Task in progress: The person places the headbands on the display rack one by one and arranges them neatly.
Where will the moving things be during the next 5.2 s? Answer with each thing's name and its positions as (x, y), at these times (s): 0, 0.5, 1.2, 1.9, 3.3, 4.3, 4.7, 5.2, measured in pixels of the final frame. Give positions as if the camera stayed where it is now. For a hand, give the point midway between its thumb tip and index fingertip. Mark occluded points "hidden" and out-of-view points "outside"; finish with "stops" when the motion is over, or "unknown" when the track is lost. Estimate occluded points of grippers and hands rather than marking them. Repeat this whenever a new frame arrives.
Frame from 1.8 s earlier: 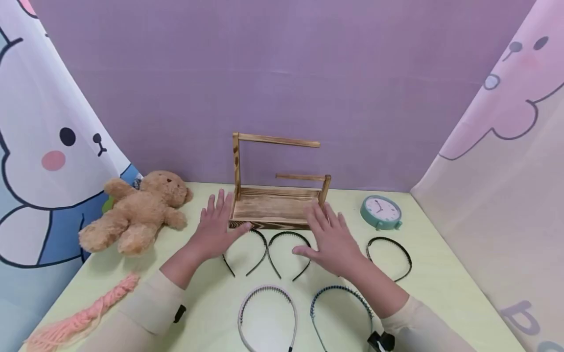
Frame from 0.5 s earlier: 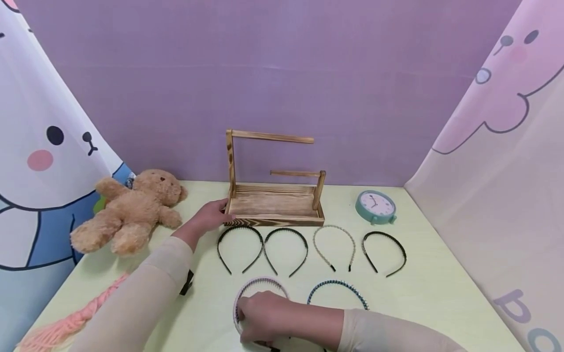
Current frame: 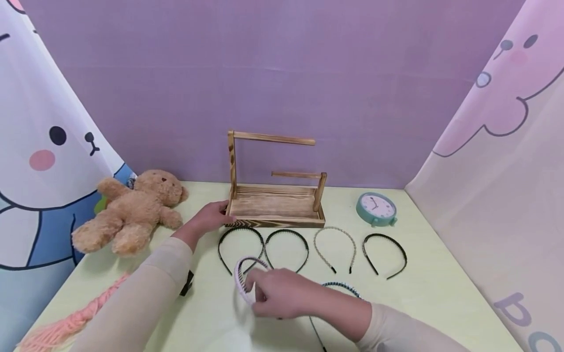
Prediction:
pink headband: (239, 269) (251, 196) (281, 170) (315, 174) (320, 177) stops
blue beaded headband: (337, 285) (337, 285) (337, 285) (337, 285) (337, 285) (325, 276) (299, 273) (288, 240)
right hand: (249, 302) (263, 230) (283, 196) (313, 197) (320, 247) (310, 321) (308, 309) (306, 262)

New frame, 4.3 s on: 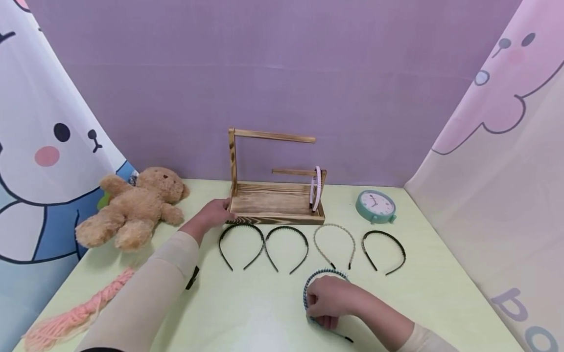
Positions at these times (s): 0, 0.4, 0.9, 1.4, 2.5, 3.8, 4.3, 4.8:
blue beaded headband: (324, 271) (299, 268) (287, 235) (272, 183) (296, 170) (302, 173) stops
right hand: (309, 316) (307, 303) (305, 257) (289, 215) (299, 191) (305, 195) (306, 197) (311, 194)

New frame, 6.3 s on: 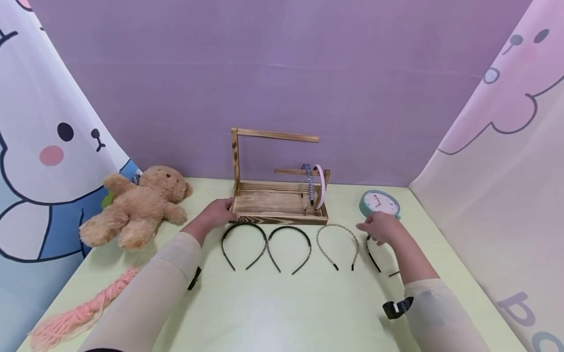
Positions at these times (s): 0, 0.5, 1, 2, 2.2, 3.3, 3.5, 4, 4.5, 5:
black rhinestone headband: (368, 242) (372, 237) (364, 222) (284, 194) (275, 172) (294, 174) stops
right hand: (360, 229) (371, 251) (363, 236) (303, 218) (289, 203) (294, 195) (294, 195) (302, 201) (319, 235) (323, 248)

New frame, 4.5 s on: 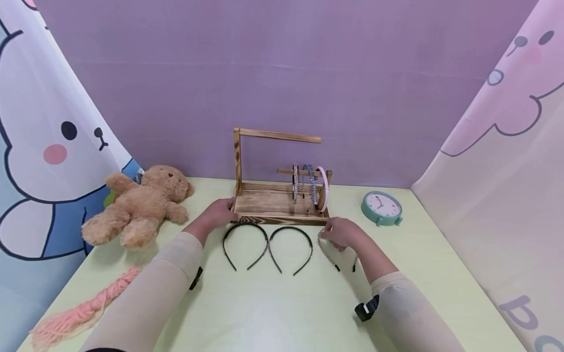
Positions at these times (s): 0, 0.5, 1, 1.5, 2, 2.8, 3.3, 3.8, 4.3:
thin pearl headband: (320, 236) (340, 225) (336, 209) (345, 189) (346, 155) (323, 122) (290, 122) (253, 133) (245, 140)
right hand: (321, 236) (325, 249) (339, 228) (348, 199) (347, 171) (324, 144) (290, 143) (255, 153) (245, 161)

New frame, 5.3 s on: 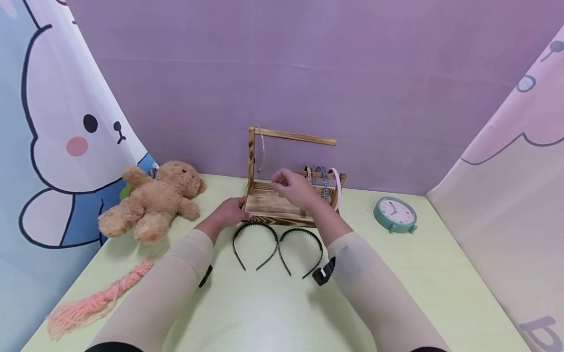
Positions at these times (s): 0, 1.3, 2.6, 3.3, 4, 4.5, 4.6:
black sparkly toothed headband: (300, 229) (301, 227) (292, 178) (355, 118) (334, 121) (299, 126) (293, 129)
right hand: (269, 184) (281, 252) (306, 210) (353, 157) (331, 152) (299, 156) (294, 158)

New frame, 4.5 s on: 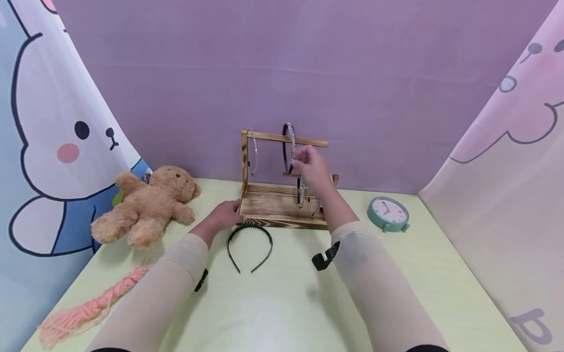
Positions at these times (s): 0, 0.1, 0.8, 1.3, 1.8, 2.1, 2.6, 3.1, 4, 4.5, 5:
black sparkly toothed headband: (291, 129) (285, 131) (271, 138) stops
black multicolor beaded headband: (250, 225) (250, 225) (250, 225) (250, 225) (250, 225) (250, 225) (250, 225) (249, 227) (255, 229) (270, 215) (304, 167)
right hand: (292, 158) (286, 160) (271, 166) (276, 169) (266, 199) (248, 227) (232, 253) (231, 265) (253, 259) (285, 232) (320, 199)

